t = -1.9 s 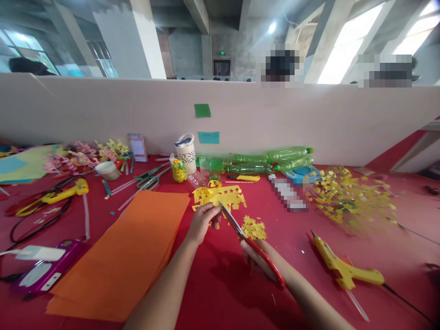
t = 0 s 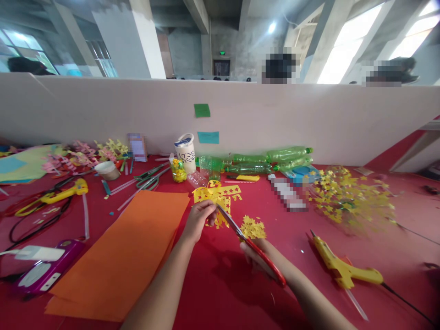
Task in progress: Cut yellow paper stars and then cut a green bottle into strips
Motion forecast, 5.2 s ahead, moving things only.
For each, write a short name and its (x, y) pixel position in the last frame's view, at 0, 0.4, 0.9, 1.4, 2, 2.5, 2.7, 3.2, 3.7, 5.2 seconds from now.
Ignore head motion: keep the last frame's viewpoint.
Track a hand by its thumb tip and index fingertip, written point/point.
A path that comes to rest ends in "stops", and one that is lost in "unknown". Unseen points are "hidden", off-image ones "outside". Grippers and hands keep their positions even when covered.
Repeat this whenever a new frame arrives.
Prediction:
red-handled scissors: (247, 241) (248, 241) (247, 241) (248, 241) (247, 240) (246, 240) (261, 226) (274, 220) (272, 222) (248, 241)
yellow paper piece with star cutouts: (221, 211) (222, 211) (221, 212) (223, 210) (224, 209) (225, 211) (232, 214) (254, 218) (254, 218) (213, 206)
small yellow paper star: hidden hidden hidden hidden hidden (216, 205) (225, 214) (240, 228) (243, 236) hidden
left hand: (215, 206)/(215, 212) (215, 206)/(214, 213) (215, 207)/(215, 214) (218, 208)/(216, 217) (219, 206)/(222, 213) (218, 205)/(219, 212) (225, 209)/(226, 217) (241, 230)/(237, 238) (243, 237)/(243, 232) (216, 203)/(216, 205)
right hand: (238, 245)/(250, 263) (238, 246)/(252, 264) (238, 246)/(251, 264) (239, 245)/(251, 263) (237, 243)/(250, 264) (237, 241)/(249, 258) (246, 231)/(254, 242) (260, 226)/(268, 234) (258, 227)/(265, 235) (238, 248)/(253, 255)

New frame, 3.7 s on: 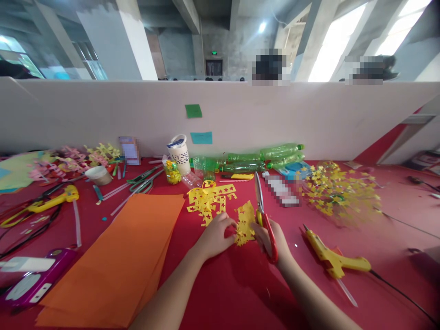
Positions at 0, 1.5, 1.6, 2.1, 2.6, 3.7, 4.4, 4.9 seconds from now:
red-handled scissors: (265, 218) (242, 238) stops
yellow paper piece with star cutouts: (246, 216) (206, 206) (207, 205) (208, 207) (208, 207) (207, 208) (212, 209) (213, 210)
left hand: (237, 235)/(237, 230) (210, 203)/(210, 205) (210, 203)/(209, 205) (211, 205)/(212, 202) (211, 205)/(211, 204) (210, 205)/(209, 206) (214, 206)/(215, 203) (213, 206)/(213, 205)
right hand: (251, 224)/(259, 232) (232, 246)/(248, 252) (232, 246)/(248, 252) (233, 247)/(248, 253) (232, 242)/(246, 256) stops

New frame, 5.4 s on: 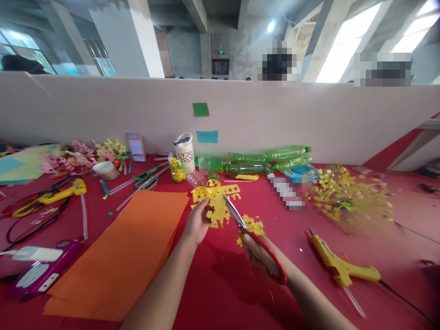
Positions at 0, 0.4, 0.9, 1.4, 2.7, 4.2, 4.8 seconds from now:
yellow paper piece with star cutouts: (218, 208) (218, 204) (218, 209) (212, 204) (206, 198) (206, 206) (208, 208)
left hand: (212, 201)/(212, 203) (233, 221)/(231, 226) (230, 215)/(225, 213) (220, 204)/(224, 218) (213, 204)/(215, 215) (218, 204)/(220, 217) (219, 204)/(220, 222)
right hand: (244, 235)/(249, 259) (242, 232)/(249, 254) (237, 237)/(247, 254) (235, 239)/(246, 255) (238, 242)/(247, 262) (238, 240)/(245, 260) (237, 240)/(239, 260)

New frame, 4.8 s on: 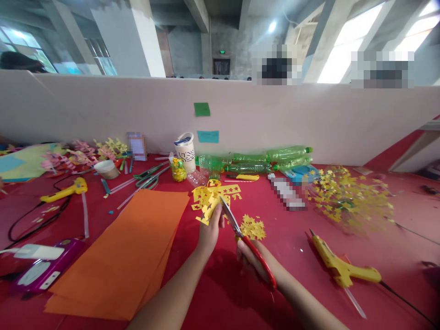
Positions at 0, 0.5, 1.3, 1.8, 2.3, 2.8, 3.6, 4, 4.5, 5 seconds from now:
yellow paper piece with star cutouts: (209, 207) (208, 206) (209, 206) (209, 206) (208, 195) (209, 191) (216, 192) (216, 192) (212, 192) (211, 194)
left hand: (220, 204)/(221, 222) (218, 204)/(220, 222) (219, 205)/(220, 223) (220, 205)/(221, 222) (215, 202)/(217, 212) (213, 202)/(213, 210) (214, 204)/(214, 213) (214, 204)/(213, 213) (213, 204)/(214, 214) (216, 206)/(216, 217)
right hand: (237, 240)/(240, 260) (236, 241)/(240, 261) (238, 238)/(241, 260) (239, 237)/(242, 260) (240, 238)/(246, 259) (236, 243)/(247, 262) stops

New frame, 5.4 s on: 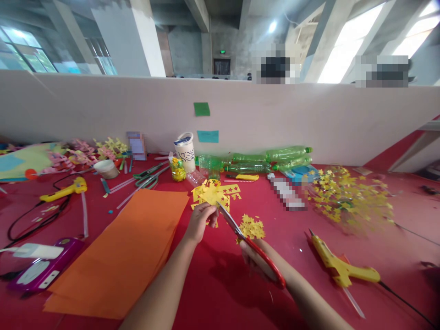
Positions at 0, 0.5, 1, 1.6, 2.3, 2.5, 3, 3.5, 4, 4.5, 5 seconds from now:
yellow paper piece with star cutouts: (210, 193) (210, 192) (210, 192) (217, 191) (217, 192) (218, 192) (221, 193) (225, 199) (226, 200) (226, 200) (224, 196)
left hand: (215, 206)/(216, 217) (216, 206)/(217, 215) (217, 206)/(217, 216) (213, 202)/(212, 209) (216, 204)/(214, 212) (215, 205)/(213, 212) stops

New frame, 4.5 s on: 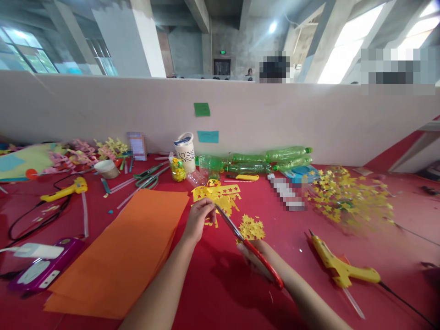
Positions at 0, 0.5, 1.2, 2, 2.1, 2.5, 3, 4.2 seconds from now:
yellow paper piece with star cutouts: (225, 200) (224, 196) (217, 193) (220, 194) (220, 194) (222, 194) (224, 204) (224, 204)
small yellow paper star: hidden hidden hidden hidden hidden hidden (215, 201) (221, 209)
left hand: (214, 205)/(212, 210) (214, 204)/(213, 209) (218, 207)/(216, 216) (215, 206)/(214, 212) (215, 206)/(214, 210) (217, 204)/(217, 207) (214, 203)/(214, 206) (219, 206)/(221, 216)
right hand: (235, 246)/(250, 262) (235, 244)/(249, 262) (237, 241)/(247, 262) (235, 243)/(250, 260) (236, 242)/(250, 261) (234, 241)/(248, 260) (237, 241)/(247, 261) (239, 235)/(246, 256)

